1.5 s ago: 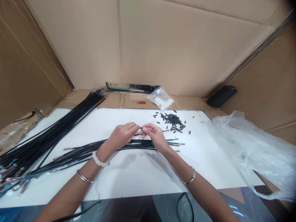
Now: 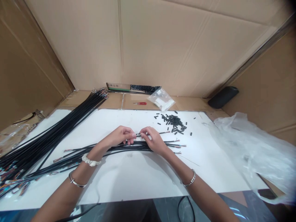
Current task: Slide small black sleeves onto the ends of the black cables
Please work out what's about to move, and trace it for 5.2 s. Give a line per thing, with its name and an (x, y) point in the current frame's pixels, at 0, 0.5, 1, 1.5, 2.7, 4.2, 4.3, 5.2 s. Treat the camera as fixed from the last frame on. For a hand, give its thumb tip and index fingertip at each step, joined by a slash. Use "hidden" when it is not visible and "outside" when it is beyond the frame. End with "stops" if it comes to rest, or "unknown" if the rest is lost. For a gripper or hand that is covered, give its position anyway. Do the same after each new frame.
left hand: (137, 135)/(135, 140) (140, 137)/(140, 140) (139, 137)/(134, 146) (139, 136)/(138, 141) (140, 135)/(138, 141) (138, 135)/(137, 143) (139, 135)/(139, 140) (139, 139)/(140, 140)
right hand: (142, 133)/(140, 135) (143, 136)/(142, 141) (140, 138)/(141, 144) (142, 134)/(143, 141) (144, 133)/(145, 140) (144, 133)/(145, 140) (144, 133)/(145, 140) (143, 135)/(145, 146)

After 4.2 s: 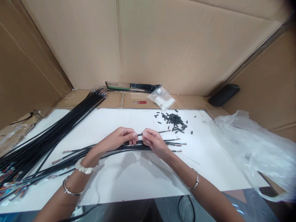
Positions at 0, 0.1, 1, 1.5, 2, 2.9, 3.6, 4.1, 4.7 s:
left hand: (138, 135)/(137, 143) (139, 135)/(139, 140) (140, 138)/(140, 139) (140, 139)/(140, 140) (139, 137)/(138, 142) (138, 139)/(136, 144) (133, 135)/(130, 138) stops
right hand: (144, 133)/(145, 140) (144, 133)/(145, 140) (143, 134)/(145, 146) (144, 135)/(149, 146) (144, 135)/(149, 146) (144, 136)/(149, 147) (145, 130)/(146, 134) (146, 133)/(143, 132) (143, 133)/(144, 136)

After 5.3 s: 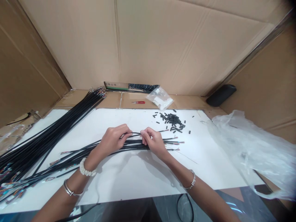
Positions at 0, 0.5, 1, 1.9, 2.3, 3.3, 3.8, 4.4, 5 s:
black cable: (133, 133) (134, 132) (134, 134) (134, 133) (135, 134) (137, 135) (138, 136) (122, 132) (114, 139)
left hand: (131, 134)/(131, 136) (131, 134)/(131, 135) (132, 135)/(132, 137) (131, 134)/(132, 136) (131, 136)/(131, 138) (130, 138)/(133, 141) (134, 138)/(134, 140) (114, 141)/(113, 144) (95, 147)/(96, 151)
right hand: (142, 131)/(143, 139) (142, 132)/(142, 137) (143, 133)/(142, 138) (143, 133)/(142, 134) (142, 135)/(142, 137) (140, 138)/(144, 145) (139, 137)/(143, 144) (160, 121)/(161, 130) (177, 122)/(175, 125)

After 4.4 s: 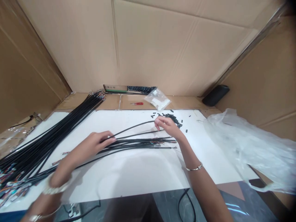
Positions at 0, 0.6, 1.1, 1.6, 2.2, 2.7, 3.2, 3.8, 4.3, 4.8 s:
black cable: (121, 132) (114, 139) (115, 138) (115, 138) (115, 138) (115, 138) (115, 138) hidden hidden hidden
black cable: hidden hidden hidden hidden (56, 126) (87, 133) (87, 144) (96, 135) (95, 133) (90, 133)
small black sleeve: hidden hidden hidden hidden (167, 113) (161, 120) (153, 122) hidden hidden (142, 127)
left hand: (114, 140)/(113, 143) (96, 146)/(97, 150) (97, 127)/(95, 125) (94, 111)/(89, 111) (105, 104)/(103, 105) (129, 112)/(129, 110) (137, 120)/(136, 123) (146, 127)/(148, 123) (142, 128)/(144, 130) (139, 130)/(140, 133)
right hand: (157, 120)/(159, 129) (173, 121)/(172, 125) (172, 123)/(169, 121) (169, 121)/(168, 122) (168, 112)/(168, 113) (162, 120)/(162, 118) (153, 116)/(154, 128) (149, 122)/(154, 129) (146, 123)/(149, 133) (145, 125)/(145, 135)

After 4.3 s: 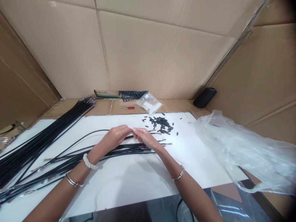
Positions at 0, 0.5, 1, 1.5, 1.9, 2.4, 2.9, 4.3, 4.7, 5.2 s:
black cable: (78, 141) (73, 141) (71, 140) (71, 141) (71, 140) (71, 141) (70, 142) (68, 144) stops
left hand: (129, 133)/(132, 135) (126, 136)/(128, 139) (125, 136)/(126, 139) (126, 136)/(128, 138) (126, 136)/(129, 137) (126, 133)/(128, 135) (127, 133)/(127, 134) (127, 133)/(127, 135) (126, 135)/(128, 132) (122, 136)/(123, 139)
right hand: (133, 128)/(137, 138) (132, 131)/(133, 140) (130, 132)/(133, 140) (130, 131)/(133, 140) (130, 132)/(134, 139) (133, 132)/(130, 130) (131, 131)/(133, 133) (131, 132)/(130, 134) (130, 132)/(130, 133) (129, 134)/(128, 134)

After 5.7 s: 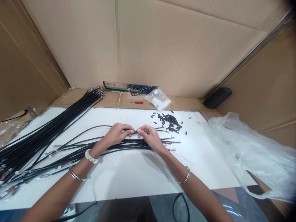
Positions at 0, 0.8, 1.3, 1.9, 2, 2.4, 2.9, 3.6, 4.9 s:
black cable: (80, 134) (79, 134) (79, 134) (80, 135) (80, 135) (80, 134) (79, 135) (76, 136) (71, 145)
small black sleeve: (136, 131) (133, 129) (134, 130) (136, 130) (136, 130) (137, 130) (136, 130) (136, 125) (129, 115)
left hand: (133, 131)/(134, 135) (137, 132)/(133, 130) (135, 132)/(133, 131) (135, 131)/(133, 132) (135, 131)/(134, 132) (136, 132)/(134, 132) (133, 130)/(134, 131) (130, 125)/(131, 128) (125, 119)/(126, 119)
right hand: (138, 130)/(138, 133) (139, 130)/(139, 134) (140, 130)/(139, 133) (140, 129)/(139, 133) (140, 129)/(139, 133) (139, 130)/(139, 134) (139, 129)/(138, 133) (145, 131)/(141, 130) (145, 110)/(141, 112)

